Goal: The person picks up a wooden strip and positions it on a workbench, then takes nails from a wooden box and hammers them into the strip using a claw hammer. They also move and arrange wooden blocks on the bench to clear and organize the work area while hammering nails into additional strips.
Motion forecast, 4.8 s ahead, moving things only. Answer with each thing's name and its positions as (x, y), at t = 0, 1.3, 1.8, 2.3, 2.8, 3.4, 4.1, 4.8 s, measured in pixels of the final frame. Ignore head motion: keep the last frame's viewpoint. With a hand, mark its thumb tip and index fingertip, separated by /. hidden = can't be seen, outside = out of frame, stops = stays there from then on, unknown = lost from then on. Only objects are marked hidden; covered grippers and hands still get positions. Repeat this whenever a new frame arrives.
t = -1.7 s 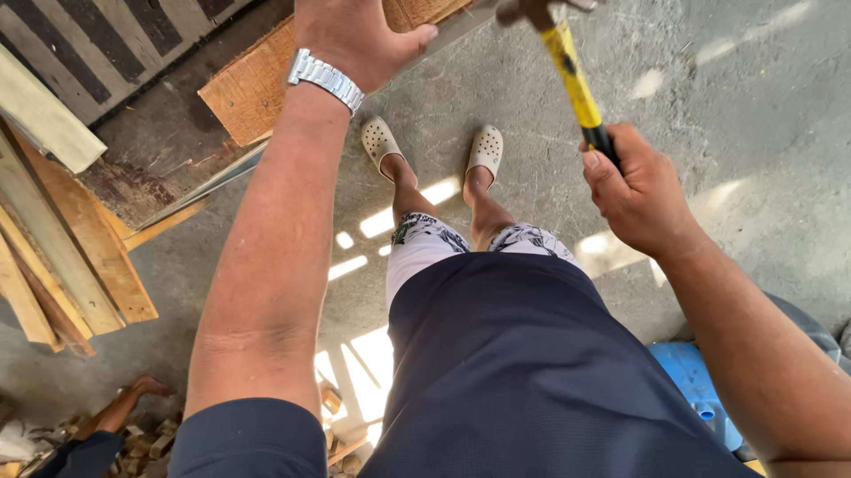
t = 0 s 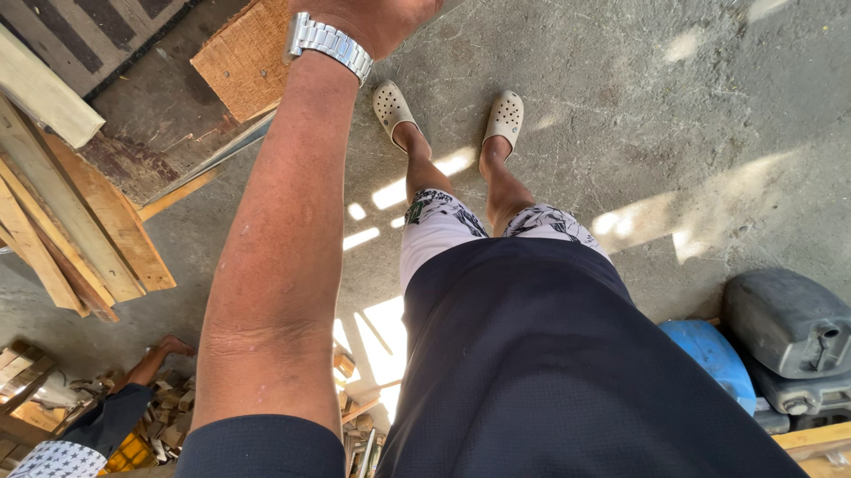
orange-brown wooden strip: hidden (256, 55) (330, 2) outside outside outside outside outside

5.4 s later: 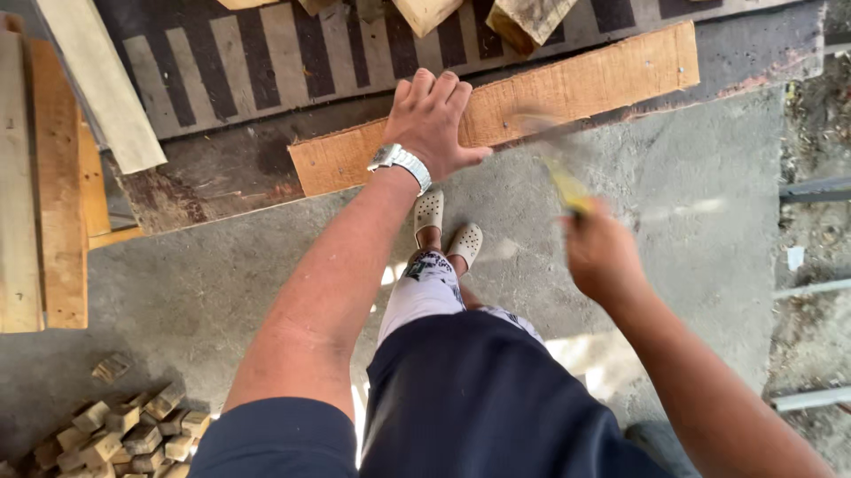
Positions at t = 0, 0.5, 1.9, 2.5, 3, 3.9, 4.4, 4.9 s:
yellow-handled claw hammer: (561, 179) (544, 175) (542, 168) (543, 170) (540, 168) (548, 157) (546, 166) (531, 158)
left hand: (486, 159)/(459, 91) (490, 152)/(464, 82) (452, 113)/(464, 99) (478, 111)/(479, 104) (475, 110)/(476, 103) (473, 109)/(472, 104) (471, 110)/(468, 106) (410, 91)/(396, 99)
right hand: (579, 215)/(586, 217) (548, 229)/(563, 231) (536, 224)/(541, 228) (533, 224)/(540, 228) (539, 222)/(549, 231) (534, 216)/(546, 220) stops

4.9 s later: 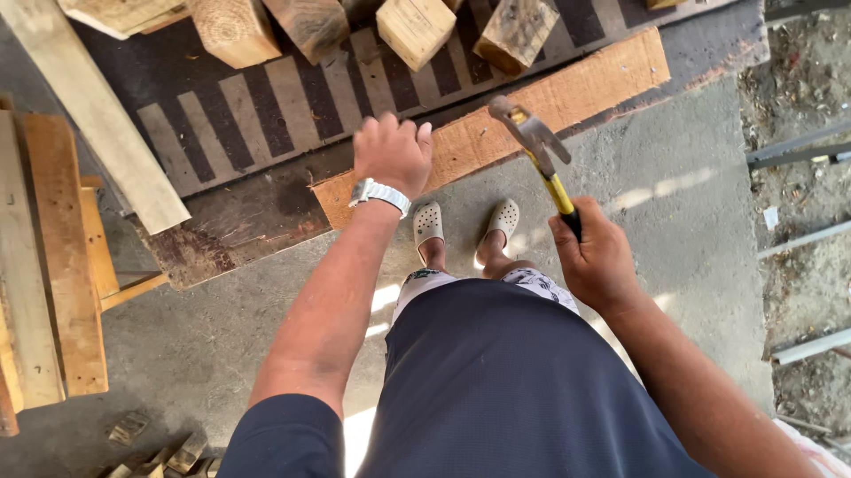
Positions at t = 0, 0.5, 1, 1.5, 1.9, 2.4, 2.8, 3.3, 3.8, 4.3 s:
yellow-handled claw hammer: (548, 170) (684, 218) (561, 183) (553, 171) (526, 179) (525, 165) (525, 181) (611, 192) (694, 80) (680, 52)
orange-brown wooden strip: (489, 130) (490, 132) (491, 133) (492, 134) (494, 135) (493, 135) (493, 135) (493, 129) (489, 49) outside
left hand: (430, 125)/(416, 133) (425, 127)/(415, 146) (425, 127)/(417, 146) (427, 127)/(416, 148) (425, 127)/(416, 147) (425, 127)/(416, 146) (427, 127)/(418, 145) (448, 137)/(421, 149) (426, 96)/(409, 127) outside
right hand: (556, 220)/(565, 220) (593, 220)/(593, 223) (574, 215)/(578, 219) (555, 212)/(570, 213) (552, 211)/(562, 212) (547, 216)/(560, 217) (539, 226)/(553, 228) (606, 225)/(615, 239) (718, 115)/(721, 100) (674, 60)/(688, 33)

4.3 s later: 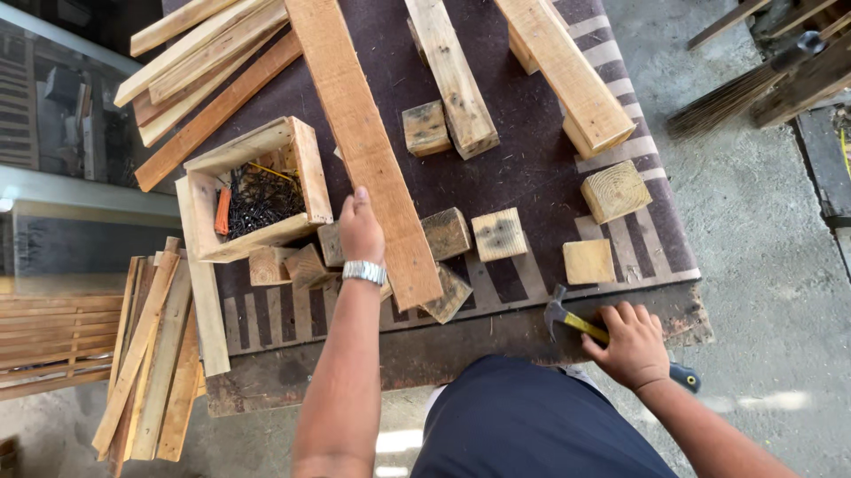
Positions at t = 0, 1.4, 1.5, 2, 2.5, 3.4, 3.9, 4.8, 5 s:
orange-brown wooden strip: (362, 139) (498, 43) (501, 49) (505, 72) hidden hidden hidden hidden hidden
stained wooden block with nail holes: (425, 129) (425, 129) (425, 129) (424, 132) (411, 151) hidden hidden hidden hidden
pale stamped wooden block: (367, 283) (367, 283) (367, 283) hidden hidden (370, 278) (357, 301) (326, 328) (326, 328)
pale straight-grained wooden block: (407, 249) (407, 249) (407, 249) (407, 249) (407, 249) (395, 243) (393, 277) (402, 246) (402, 246)
grey weathered wooden block: (332, 243) (332, 243) (332, 243) (332, 243) (332, 243) (332, 243) (332, 243) (357, 271) (364, 284)
dark brown wooden block: (306, 266) (306, 266) (306, 266) (306, 266) (306, 266) (306, 266) (306, 266) (306, 266) (325, 260)
left hand: (357, 190)/(367, 199) (471, 11)/(477, 45) (482, 17)/(481, 48) (432, 157)/(401, 125) (391, 217)/(391, 206) (387, 320)/(345, 283) (357, 329)/(331, 288) (308, 301)/(279, 265) (308, 274)/(300, 265)
right hand: (584, 338)/(601, 315) (588, 348)/(603, 321) (588, 348)/(603, 321) (585, 346)/(601, 325) (577, 334)/(589, 310) (420, 263)/(370, 232) (401, 292)/(374, 254) (363, 296)/(348, 245) (366, 300)/(353, 255)

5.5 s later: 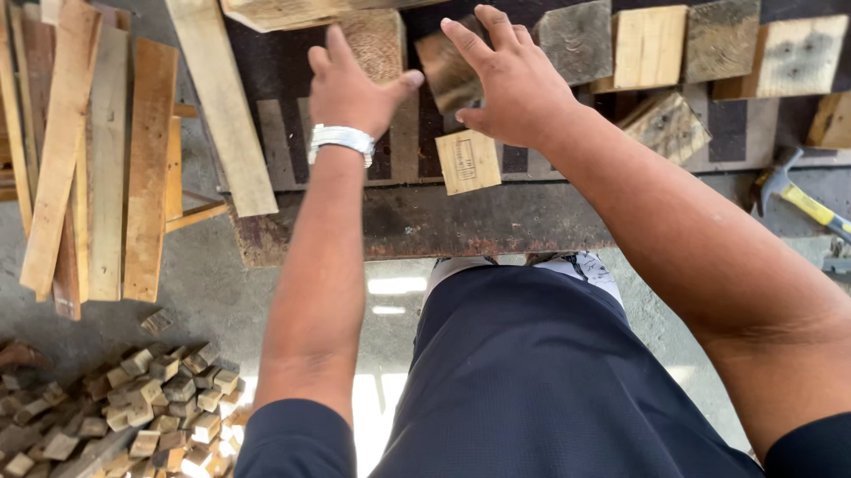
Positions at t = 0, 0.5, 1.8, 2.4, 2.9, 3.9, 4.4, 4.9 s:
grey weathered wooden block: (574, 42) (574, 42) (574, 42) (574, 42) (574, 42) (574, 42) (574, 42) (531, 45)
dark brown wooden block: (449, 66) (445, 84) (422, 73) (415, 73) (415, 88) (428, 83) stops
light ring-grained wooden block: (374, 49) (353, 107) (371, 94) (373, 92) (378, 95) (379, 96) (378, 97) (383, 93)
left hand: (405, 66)/(325, 17) (363, 92)/(318, 98) (373, 76)/(343, 80) (376, 77)/(339, 74) (394, 92)/(346, 77) (399, 94)/(350, 77) (403, 96)/(336, 68) (419, 125)/(380, 48)
right hand: (468, 118)/(454, 23) (461, 58)/(470, 37) (404, 116)/(431, 34) (443, 108)/(399, 41) (435, 123)/(400, 57) (441, 121)/(408, 30) (436, 121)/(408, 20) unknown

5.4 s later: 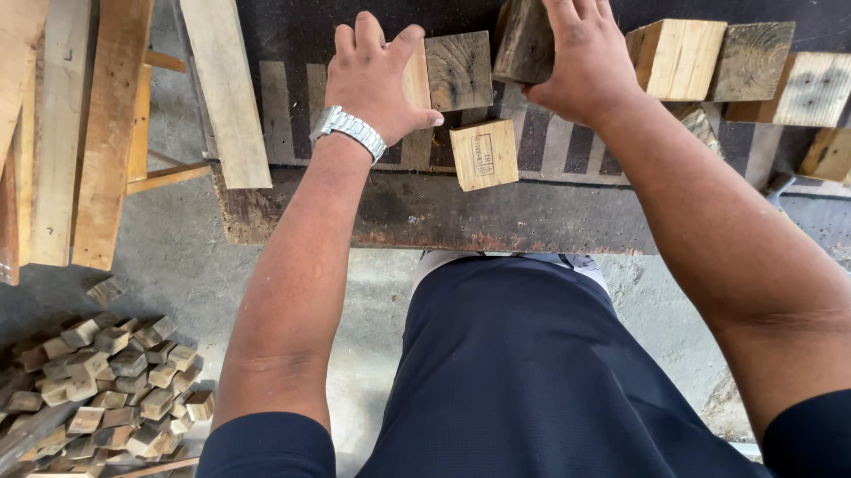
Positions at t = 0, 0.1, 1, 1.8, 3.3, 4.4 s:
pale straight-grained wooden block: (678, 60) (678, 60) (678, 60) (678, 60) (635, 92) (670, 89)
grey weathered wooden block: (527, 40) (531, 48) (326, 91) (334, 91) stops
light ring-grained wooden block: (410, 76) (407, 77) (393, 81) (397, 80) (576, 94) (593, 93)
whitish ridged block with four nail holes: (807, 89) (807, 89) (807, 89) (807, 89) (807, 89) (763, 117)
left hand: (436, 125)/(413, 28) (438, 119)/(409, 19) (340, 106)/(294, 69) (355, 108)/(294, 65) (562, 141)/(587, 46) (605, 139)/(630, 53)
right hand: (530, 92)/outside (540, 93)/outside (419, 127)/(372, 29) (479, 107)/outside (629, 133)/(639, 46) (789, 156)/(816, 68)

